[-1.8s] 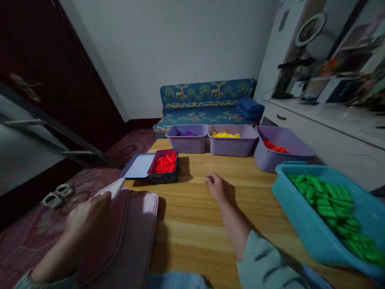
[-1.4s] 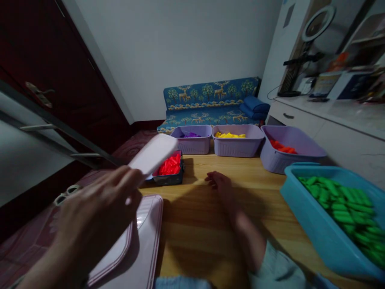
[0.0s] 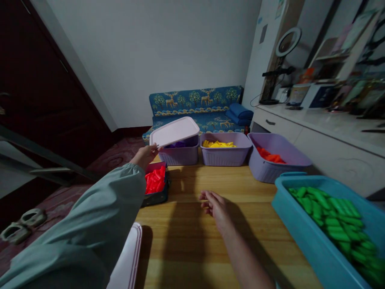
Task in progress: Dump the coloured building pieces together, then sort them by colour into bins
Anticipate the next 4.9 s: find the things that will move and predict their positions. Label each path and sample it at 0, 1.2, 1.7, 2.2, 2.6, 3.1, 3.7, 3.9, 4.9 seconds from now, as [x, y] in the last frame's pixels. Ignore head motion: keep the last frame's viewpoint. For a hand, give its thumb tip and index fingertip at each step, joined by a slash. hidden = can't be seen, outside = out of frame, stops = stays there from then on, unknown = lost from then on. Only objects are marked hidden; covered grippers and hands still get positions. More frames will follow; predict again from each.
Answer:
pale pink bin lid: [174, 132] [177, 141] stops
right hand: [205, 191]/[202, 193] [198, 196]/[199, 198] [197, 200]/[197, 200] [195, 201]/[195, 201] stops

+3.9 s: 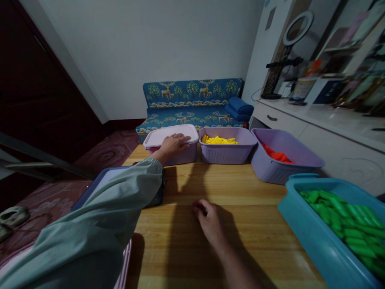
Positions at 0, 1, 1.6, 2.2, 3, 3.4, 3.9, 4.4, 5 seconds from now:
pink bin lid: hidden hidden outside outside outside outside [157, 243] [188, 181] [219, 156]
left hand: [187, 144]/[189, 138] [183, 149]/[186, 140] [154, 171]/[163, 159] [45, 274]/[84, 260] [57, 246]/[72, 222] [58, 243]/[55, 239] [114, 178]/[111, 173] [132, 171]/[135, 164] [175, 194]/[164, 185]
right hand: [195, 207]/[192, 208] [195, 207]/[192, 207] [194, 209]/[193, 207] [194, 210]/[193, 208] [194, 211]/[193, 209] [195, 210]/[193, 208] [204, 189]/[187, 210] [246, 183]/[226, 193] [245, 178]/[252, 188]

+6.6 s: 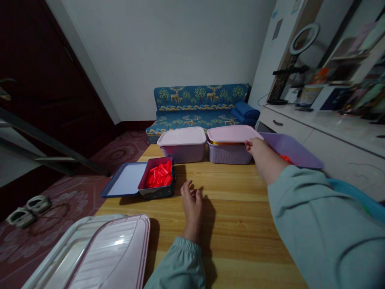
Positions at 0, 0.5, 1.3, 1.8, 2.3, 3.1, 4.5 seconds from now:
left hand: [197, 191]/[193, 182] [197, 191]/[194, 183] [197, 192]/[197, 185] stops

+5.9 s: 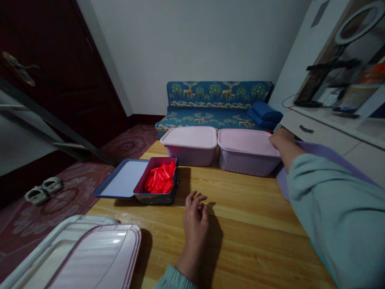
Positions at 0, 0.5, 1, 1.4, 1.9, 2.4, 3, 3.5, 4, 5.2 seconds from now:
lilac-pink bin lid: [99, 261] [99, 261] [99, 261] outside outside outside [201, 208] [289, 177] [336, 161] [335, 165]
left hand: [203, 206]/[206, 199] [203, 208]/[207, 200] [202, 209]/[207, 200] [147, 238]/[137, 225] [138, 242]/[139, 238] [140, 273]/[144, 264] [192, 250]/[200, 248] [202, 229]/[209, 219] [205, 231]/[211, 223] [205, 229]/[212, 226]
right hand: [272, 136]/[277, 134] [265, 129]/[266, 124] [213, 208]/[210, 202] [209, 221]/[203, 220] [208, 222]/[202, 221] [187, 245]/[183, 214] [253, 217]/[249, 221] unknown

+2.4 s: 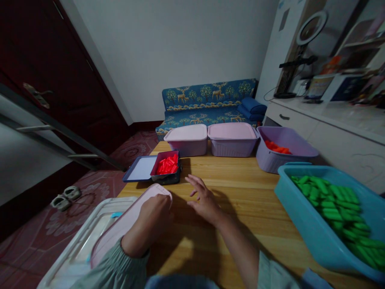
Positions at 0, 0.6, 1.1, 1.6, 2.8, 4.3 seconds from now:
lilac-pink bin lid: [128, 226] [192, 161] [249, 144] [281, 135] [283, 138] hidden
left hand: [164, 211]/[165, 210] [190, 182]/[193, 178] [201, 193]/[205, 186] [203, 195]/[207, 189] stops
right hand: [191, 200]/[186, 180] [227, 172]/[226, 177] unknown

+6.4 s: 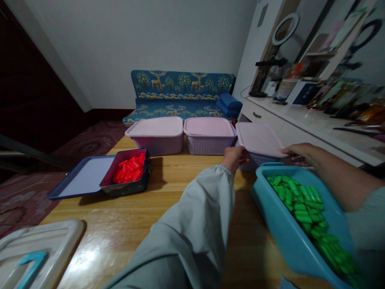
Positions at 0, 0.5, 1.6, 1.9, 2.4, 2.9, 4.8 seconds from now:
white lid with blue handle: [24, 263] [24, 263] outside outside [98, 278] [112, 279] [329, 217]
left hand: [246, 147]/[246, 149] [217, 168]/[215, 170] [39, 247]/[65, 220] [87, 242]/[113, 217] [106, 240]/[116, 220] [83, 235]/[85, 230] [271, 180]/[264, 187]

